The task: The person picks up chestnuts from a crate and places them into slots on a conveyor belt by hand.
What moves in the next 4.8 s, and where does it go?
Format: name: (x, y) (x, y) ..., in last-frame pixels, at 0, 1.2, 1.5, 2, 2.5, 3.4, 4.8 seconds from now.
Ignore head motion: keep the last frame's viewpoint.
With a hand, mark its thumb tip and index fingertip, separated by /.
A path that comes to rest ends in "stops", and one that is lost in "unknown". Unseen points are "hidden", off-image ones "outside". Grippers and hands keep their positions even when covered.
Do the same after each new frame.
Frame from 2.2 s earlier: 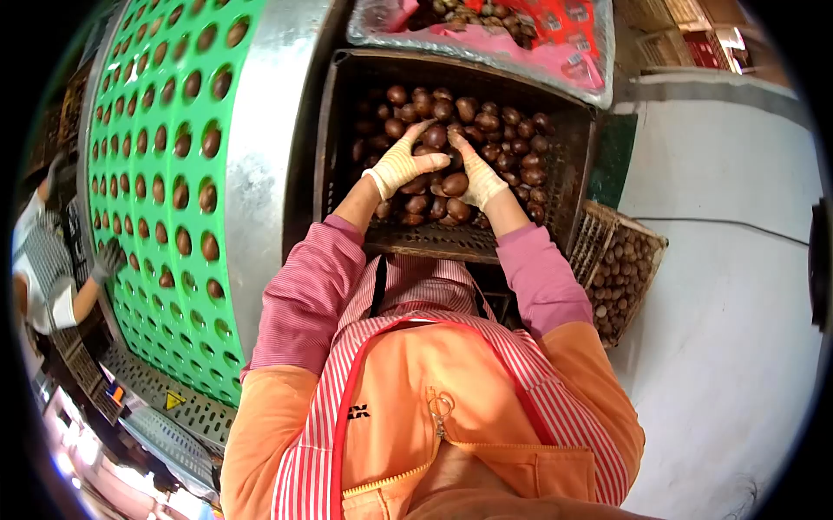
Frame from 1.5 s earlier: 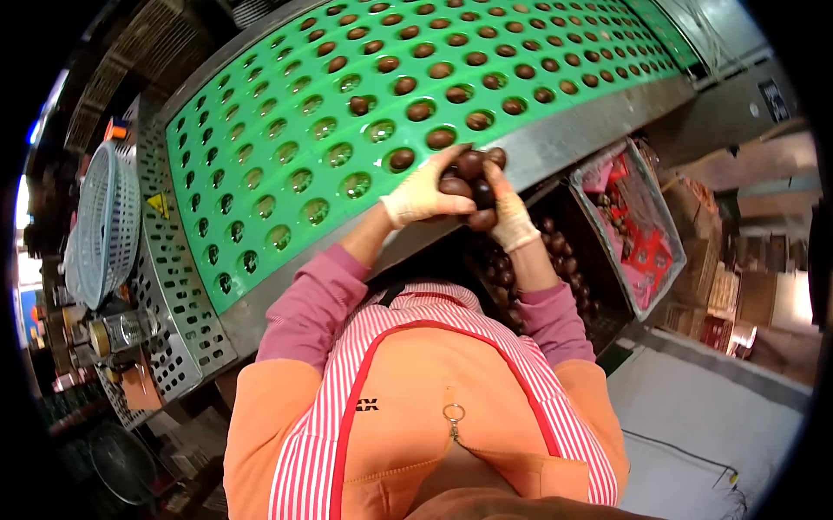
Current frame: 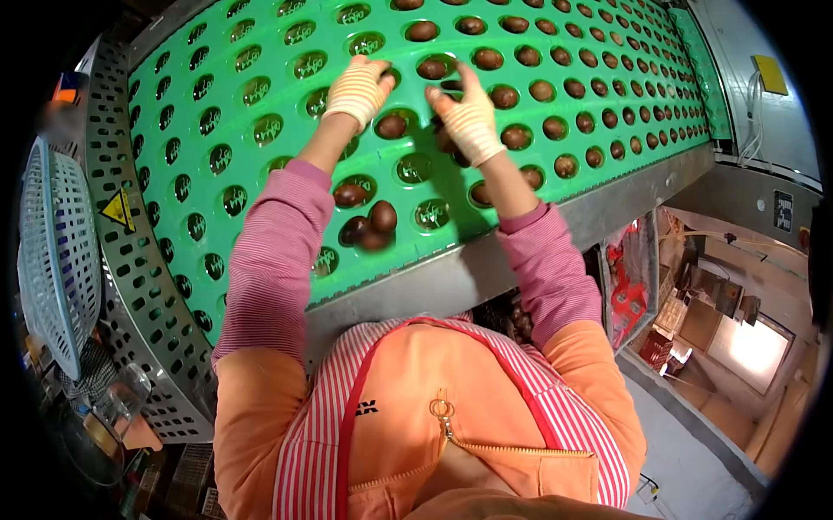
left hand: (390, 78)/(386, 66) (346, 162)/(363, 135) (347, 113)/(356, 79) (338, 175)/(333, 154) (353, 205)/(360, 189) (545, 251)/(557, 220) (528, 345)/(540, 306)
right hand: (428, 91)/(453, 62) (489, 234)/(495, 222) (489, 233)/(494, 222) (415, 125)/(427, 102) (469, 164)/(463, 146) (572, 338)/(574, 334) (558, 327)/(535, 321)

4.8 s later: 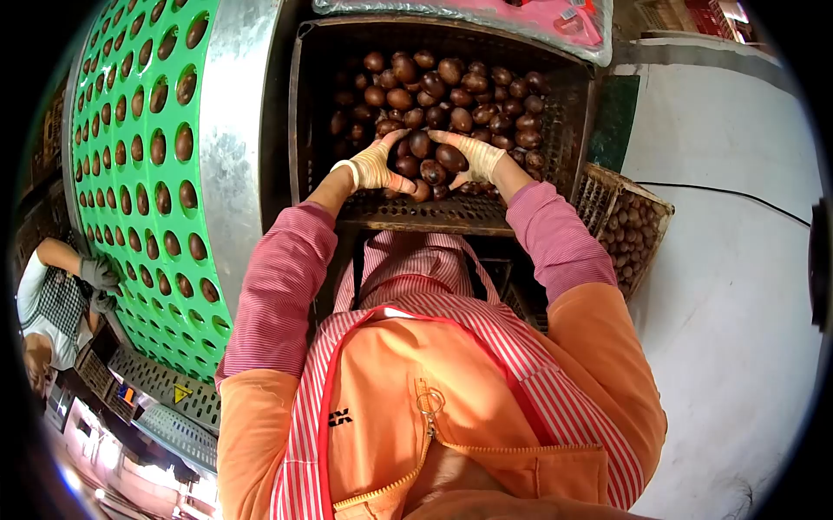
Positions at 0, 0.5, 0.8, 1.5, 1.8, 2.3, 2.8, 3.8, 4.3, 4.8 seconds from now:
handful of brown chestnuts: (426, 160) (421, 149) (417, 146) (387, 118) (228, 219) (211, 373) (176, 343) hidden hidden hidden
left hand: (412, 196)/(403, 130) (429, 181)/(404, 125) (429, 176)/(401, 120) (390, 157)/(371, 80) (242, 266)/(190, 202) (225, 364)/(203, 364) (190, 349)/(184, 344) (226, 356)/(212, 347) (194, 336)/(189, 328) (162, 317)/(154, 316)
right hand: (432, 131)/(432, 142) (428, 124)/(420, 143) (423, 116)/(410, 129) (387, 104)/(377, 94) (218, 218)/(222, 179) (202, 393)/(200, 374) (154, 349)/(151, 330) (224, 341)/(212, 344) (230, 332)/(217, 326) (343, 262)/(335, 243)

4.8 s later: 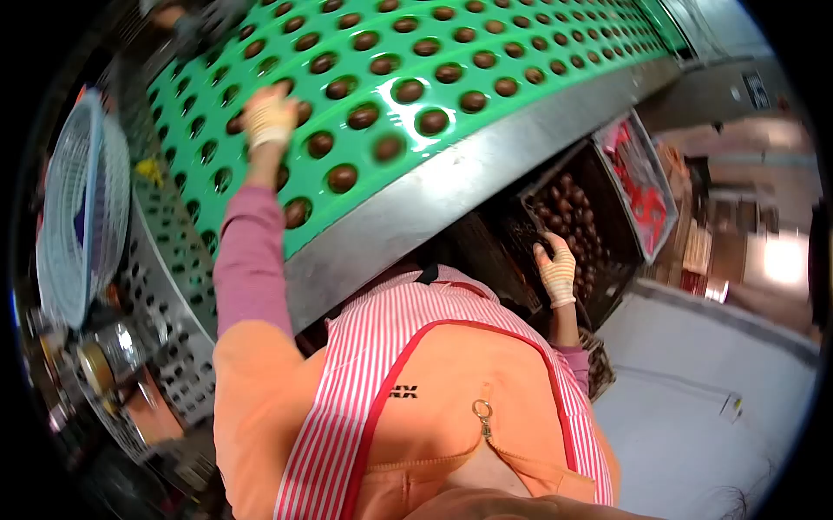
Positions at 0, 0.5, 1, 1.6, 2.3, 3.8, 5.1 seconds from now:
handful of brown chestnuts: hidden hidden hidden (574, 211) (585, 222) (244, 218) hidden
left hand: (292, 100)/(283, 89) (249, 114)/(222, 106) (577, 199)/(592, 172) (561, 206)/(578, 179) (579, 235)/(583, 202) (247, 225)/(220, 220) (268, 244)/(252, 233)
right hand: (539, 246)/(543, 233) (589, 277)/(598, 272) (588, 229)/(599, 230) (591, 215)/(584, 221) (602, 210)/(586, 207) (222, 199)/(236, 213) (216, 173)/(210, 153)

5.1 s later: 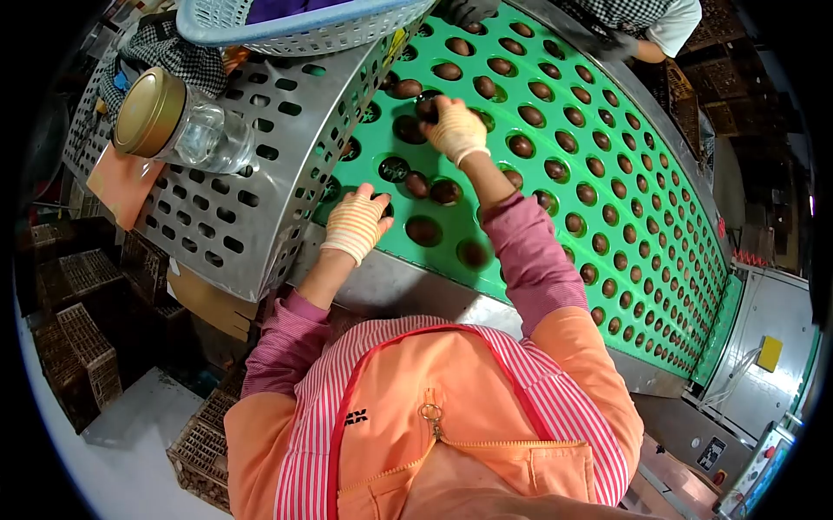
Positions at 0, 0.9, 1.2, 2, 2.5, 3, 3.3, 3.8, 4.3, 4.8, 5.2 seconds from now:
left hand: (384, 223)/(383, 198) (349, 208)/(353, 194) (355, 196)/(362, 177) (357, 231)/(354, 211) (349, 229)/(355, 214) (376, 231)/(371, 200) (387, 231)/(390, 210) (401, 181)/(403, 161) (474, 245)/(492, 219) (495, 310)/(523, 295) (519, 332)/(535, 312)
right hand: (423, 127)/(438, 108) (430, 190)/(427, 168) (407, 158)/(415, 135) (413, 100)/(403, 89) (421, 212)/(417, 196) (519, 304)/(533, 297) (520, 299)/(536, 293) (520, 300)/(535, 295) (521, 302)/(537, 297) (524, 299)/(534, 291) (545, 420)/(543, 418)

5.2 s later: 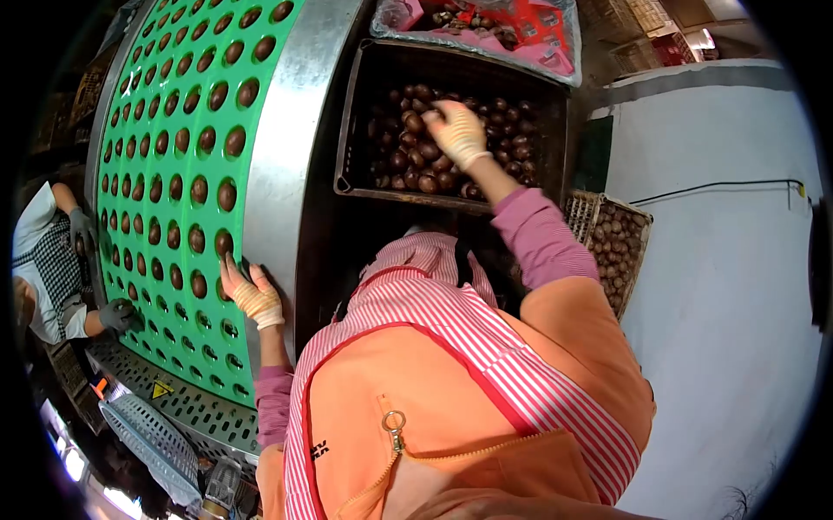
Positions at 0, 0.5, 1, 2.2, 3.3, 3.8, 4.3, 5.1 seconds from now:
handful of brown chestnuts: hidden (425, 143) (423, 153) (442, 120) (191, 284) (166, 257) hidden hidden
left hand: (256, 262)/(229, 253) (410, 133)/(401, 133) (429, 141)/(406, 144) (444, 133)/(422, 97) (220, 303)/(200, 298) (158, 269)/(153, 266) (228, 276)/(214, 269) (186, 289)/(176, 278)
right hand: (429, 114)/(433, 107) (439, 130)/(444, 132) (427, 132)/(439, 155) (434, 97)/(419, 108) (179, 265)/(174, 255) (155, 226)/(148, 217) (191, 245)/(174, 246) (198, 225)/(191, 227)

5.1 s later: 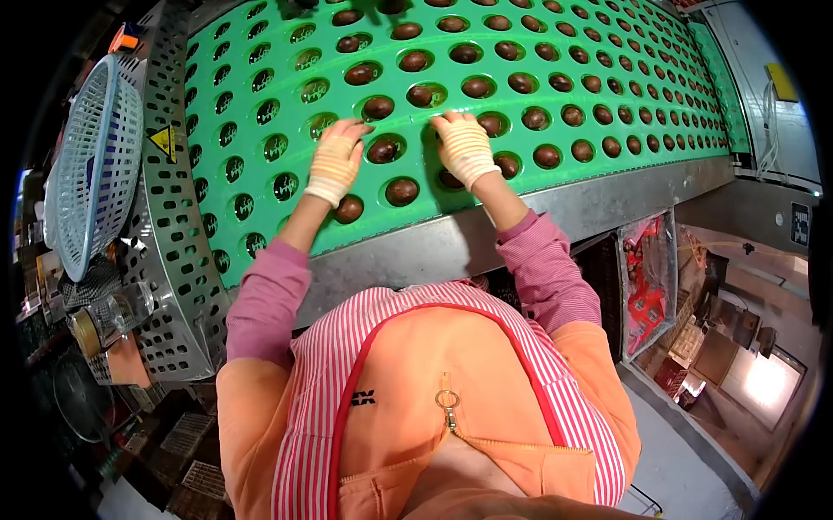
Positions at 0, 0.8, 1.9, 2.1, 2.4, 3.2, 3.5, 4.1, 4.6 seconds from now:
handful of brown chestnuts: hidden hidden (556, 282) (548, 289) (540, 296) (543, 310) (559, 307) (582, 310) (253, 230)
left hand: (359, 144)/(370, 126) (423, 124)/(433, 97) (561, 277)/(575, 267) (555, 279)/(553, 264) (547, 284)/(540, 266) (529, 324)/(549, 281) (549, 323)/(566, 281) (563, 332)/(604, 257) (266, 247)/(232, 203)
right hand: (445, 139)/(436, 126) (473, 156)/(476, 140) (570, 289)/(571, 282) (559, 292)/(559, 285) (555, 303)/(547, 292) (567, 305)/(544, 293) (575, 300)/(559, 288) (612, 291)/(598, 258) (241, 210)/(255, 178)

